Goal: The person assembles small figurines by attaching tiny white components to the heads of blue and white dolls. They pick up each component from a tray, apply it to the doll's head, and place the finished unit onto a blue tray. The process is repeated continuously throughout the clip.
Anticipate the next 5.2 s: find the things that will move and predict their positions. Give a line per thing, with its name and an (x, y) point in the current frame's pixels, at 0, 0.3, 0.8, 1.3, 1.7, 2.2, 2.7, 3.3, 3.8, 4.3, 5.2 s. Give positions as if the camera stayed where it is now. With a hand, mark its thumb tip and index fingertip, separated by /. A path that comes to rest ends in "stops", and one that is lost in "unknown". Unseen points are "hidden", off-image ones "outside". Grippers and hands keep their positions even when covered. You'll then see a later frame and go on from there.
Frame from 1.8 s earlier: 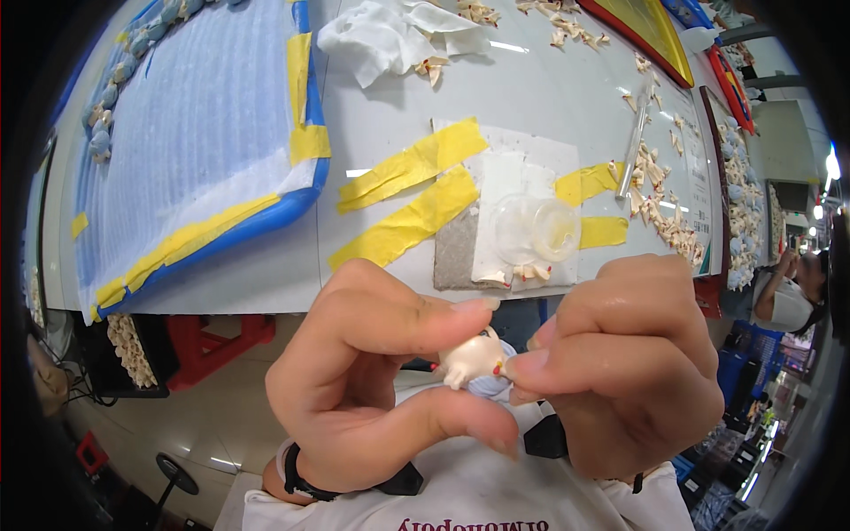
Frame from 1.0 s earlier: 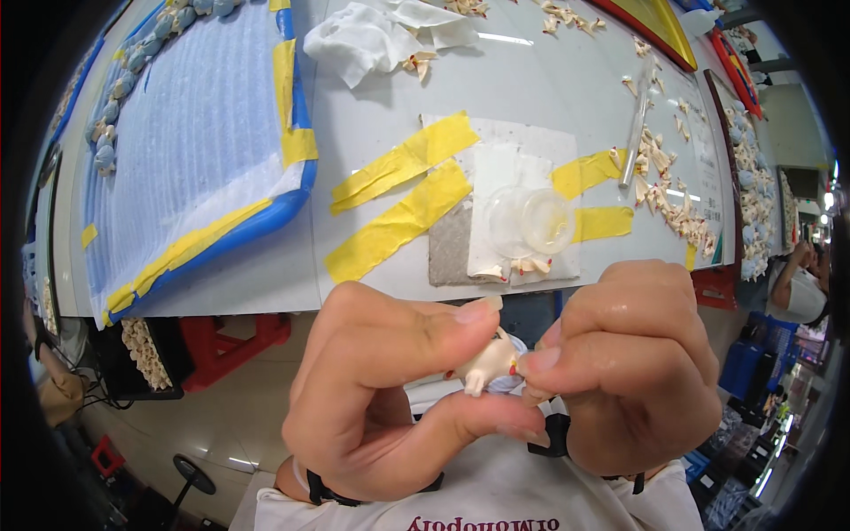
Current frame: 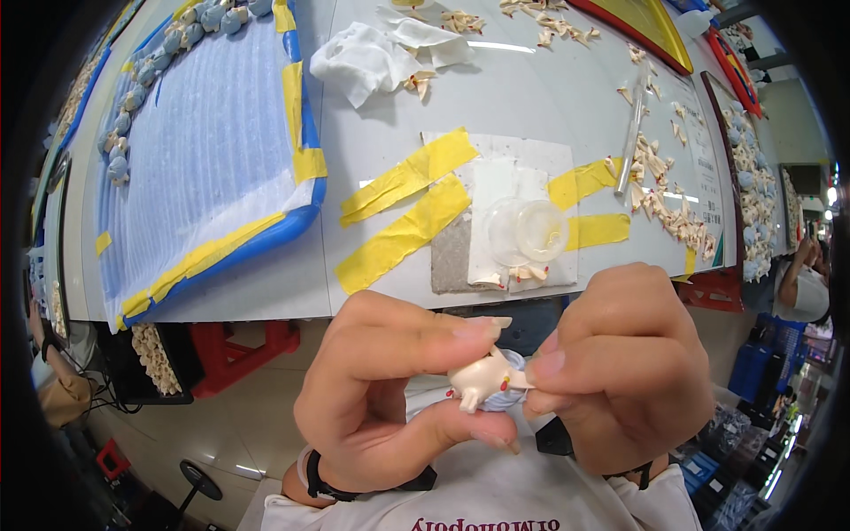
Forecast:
blue-haired doll head: (486, 380) (498, 364) (766, 204) hidden hidden hidden hidden hidden hidden hidden hidden
blue-haired doll head: (114, 143) (114, 143) (114, 143) (100, 155) (93, 160) (50, 200) (403, 367) (488, 365) (499, 389) (400, 338) (421, 354)
tiny cream doll ear: (517, 381) (529, 366) hidden hidden hidden hidden hidden hidden hidden hidden hidden
tiny cream doll ear: hidden hidden hidden (680, 117) (739, 181) (733, 207) (569, 235) (525, 401) (510, 398) (404, 352) hidden
tiny cream doll ear: hidden hidden hidden hidden hidden hidden hidden hidden hidden (545, 49) (663, 251)
left hand: (513, 435)/(467, 339) (515, 426)/(469, 343) (110, 244)/(100, 201) (131, 167)/(152, 108) (118, 190)/(116, 160) (100, 220)/(93, 179) (415, 426)/(380, 330) (495, 461)/(459, 311) (498, 418)/(476, 355) (466, 402)/(359, 296) (442, 397)/(411, 342)
right hand: (520, 384)/(558, 369) (499, 429)/(544, 330) (763, 206)/(762, 191) (687, 155)/(693, 148) (747, 191)/(744, 187) (741, 208)/(743, 200) (595, 232)/(599, 207) (510, 412)/(563, 383) (538, 336)/(563, 359) (560, 47)/(555, 33) (660, 264)/(679, 244)

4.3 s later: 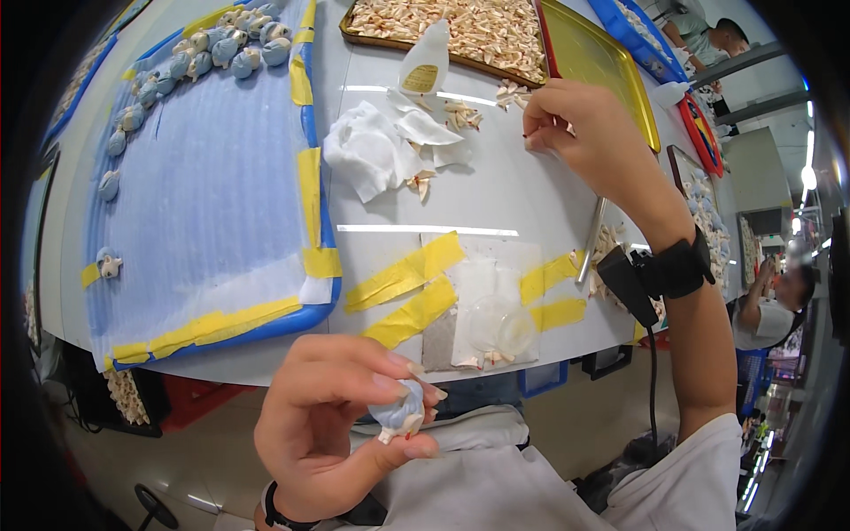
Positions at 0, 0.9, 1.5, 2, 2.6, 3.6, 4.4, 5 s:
blue-haired doll head: (398, 409) (411, 430) (424, 429) (460, 409) (458, 423) (713, 245) hidden hidden
blue-haired doll head: (109, 185) (109, 185) (109, 185) (109, 185) (109, 185) (109, 185) (113, 222) (109, 240)
tiny cream doll ear: (412, 425) hidden hidden (430, 406) (429, 428) hidden hidden hidden
tiny cream doll ear: (527, 138) (612, 333) (528, 328) (547, 347) (483, 415) hidden hidden hidden
left hand: (458, 458)/(377, 383) (439, 455)/(420, 419) (449, 474)/(413, 400) (491, 461)/(445, 357) (473, 477)/(430, 382) (180, 368)/(163, 333) (116, 254)/(115, 222) (113, 258)/(107, 231)
right hand: (541, 137)/(539, 123) (609, 343)/(626, 327) (548, 336)/(556, 329) (542, 361)/(564, 348) (488, 420)/(505, 418) (707, 246)/(710, 229) (655, 211)/(659, 205) (661, 295)/(663, 279)

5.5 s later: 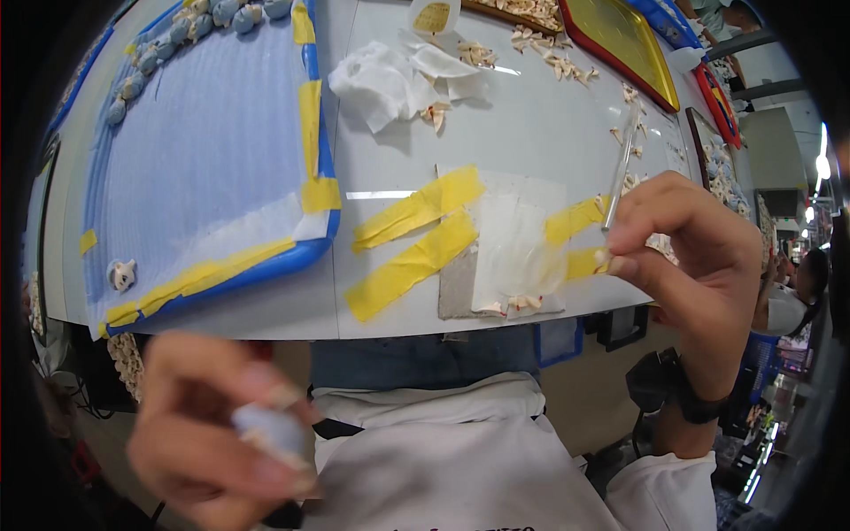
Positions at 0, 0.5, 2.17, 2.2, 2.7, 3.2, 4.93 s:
blue-haired doll head: (271, 433) (439, 355) (426, 367) (402, 361) (383, 350) (416, 383) (471, 367)
tiny cream doll ear: (603, 259) (553, 261) (442, 387) (414, 382) (399, 367) (427, 397) hidden
tiny cream doll ear: hidden hidden hidden hidden (519, 92) (531, 93) (560, 267)
left hand: (336, 503)/(270, 464) (494, 432)/(435, 327) (471, 399)/(414, 330) (452, 394)/(374, 319) (430, 386)/(382, 301) (449, 413)/(411, 349) (498, 436)/(462, 331)
right hand: (620, 270)/(632, 246) (587, 260)/(592, 240) (669, 195)/(682, 175) (680, 149)/(685, 132) (536, 88)/(537, 76) (545, 100)/(543, 79) (592, 278)/(594, 264)

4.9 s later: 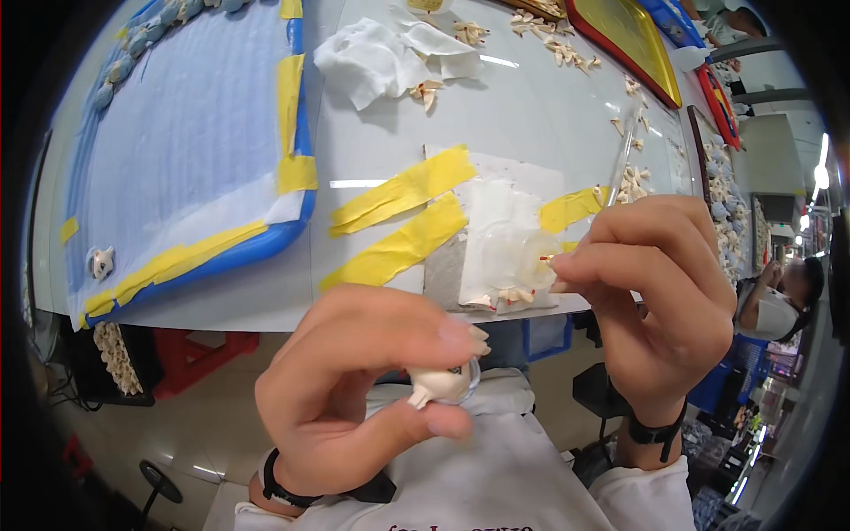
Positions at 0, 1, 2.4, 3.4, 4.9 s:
blue-haired doll head: (442, 381) (467, 398) hidden hidden hidden
blue-haired doll head: (101, 262) (101, 262) (75, 255) (339, 369) (413, 352)
tiny cream doll ear: (547, 262) (494, 403) hidden hidden hidden
tiny cream doll ear: hidden hidden (651, 150) (706, 200) (681, 255)
left hand: (476, 455)/(432, 339) (496, 448)/(445, 357) (89, 254)/(81, 239) (370, 406)/(350, 354) (463, 419)/(412, 322)
right hand: (583, 273)/(586, 258) (493, 425)/(520, 389) (658, 153)/(660, 146) (711, 205)/(712, 193) (664, 265)/(683, 246)

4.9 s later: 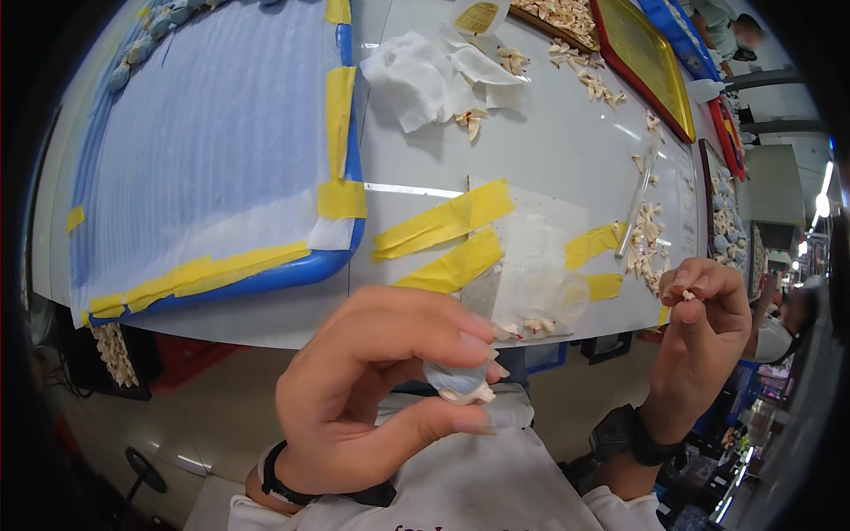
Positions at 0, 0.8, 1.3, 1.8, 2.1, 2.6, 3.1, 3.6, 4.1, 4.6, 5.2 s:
blue-haired doll head: (458, 377) (467, 401) (486, 414) (506, 422) (513, 434) (417, 372) (433, 379) (442, 409) (431, 400) (474, 398) (493, 410)
tiny cream doll ear: (688, 295) (608, 298) (590, 295) (536, 449) (538, 439) (441, 383) (454, 388) (460, 416) (445, 410) (441, 385) hidden
tiny cream doll ear: hidden hidden hidden hidden hidden hidden (491, 144) (544, 137) (565, 204) (581, 287) (556, 420)
left hand: (502, 436)/(461, 350) (482, 433)/(461, 380) (502, 449)/(497, 380) (519, 451)/(521, 396) (505, 444)/(512, 403) (474, 434)/(396, 333) (474, 425)/(448, 335) (476, 443)/(461, 375) (470, 445)/(430, 375) (487, 470)/(472, 420) (533, 489)/(486, 363)
right hand: (673, 303)/(690, 286) (623, 296)/(639, 277) (612, 299)/(630, 283) (550, 417)/(577, 429) (545, 399)/(555, 429) (584, 128)/(584, 98) (518, 141)/(525, 124) (565, 155)/(565, 136) (654, 195)/(658, 183) (609, 296)/(616, 287) (559, 400)/(591, 399)

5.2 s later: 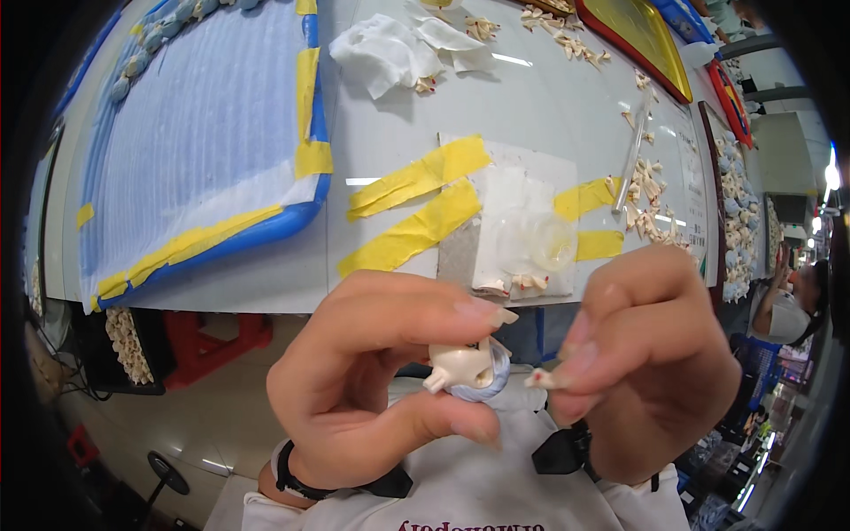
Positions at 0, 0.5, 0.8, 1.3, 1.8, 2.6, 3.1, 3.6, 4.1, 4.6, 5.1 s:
blue-haired doll head: (469, 368) (467, 377) (471, 358) (748, 232) hidden hidden hidden hidden hidden hidden hidden
blue-haired doll head: (120, 89) (120, 89) (120, 89) (120, 89) (120, 89) (136, 66) (357, 449) (428, 318) (426, 312) (453, 337) (502, 328)
tiny cream doll ear: (542, 380) (495, 374) (509, 362) hidden hidden hidden hidden hidden hidden hidden hidden
tiny cream doll ear: hidden hidden hidden hidden hidden (715, 236) (716, 248) (579, 243) (547, 242) (649, 308) (611, 389)
left hand: (510, 459)/(453, 310) (495, 464)/(447, 331) (511, 422)/(461, 323) (157, 235)/(137, 176) (120, 152)/(139, 99) (132, 100)/(140, 70) (395, 505)/(370, 411) (437, 361)/(432, 281) (444, 357)/(422, 257) (467, 404)/(408, 300) (525, 396)/(490, 277)
right hand: (546, 358)/(580, 352) (511, 363)/(521, 367) (503, 414)/(547, 322) (747, 230)/(750, 216) (695, 156)/(697, 141) (722, 238)/(726, 228) (721, 247)/(717, 237) (610, 241)/(618, 219) (594, 234)/(596, 214) (650, 309)/(669, 288) (592, 404)/(642, 360)

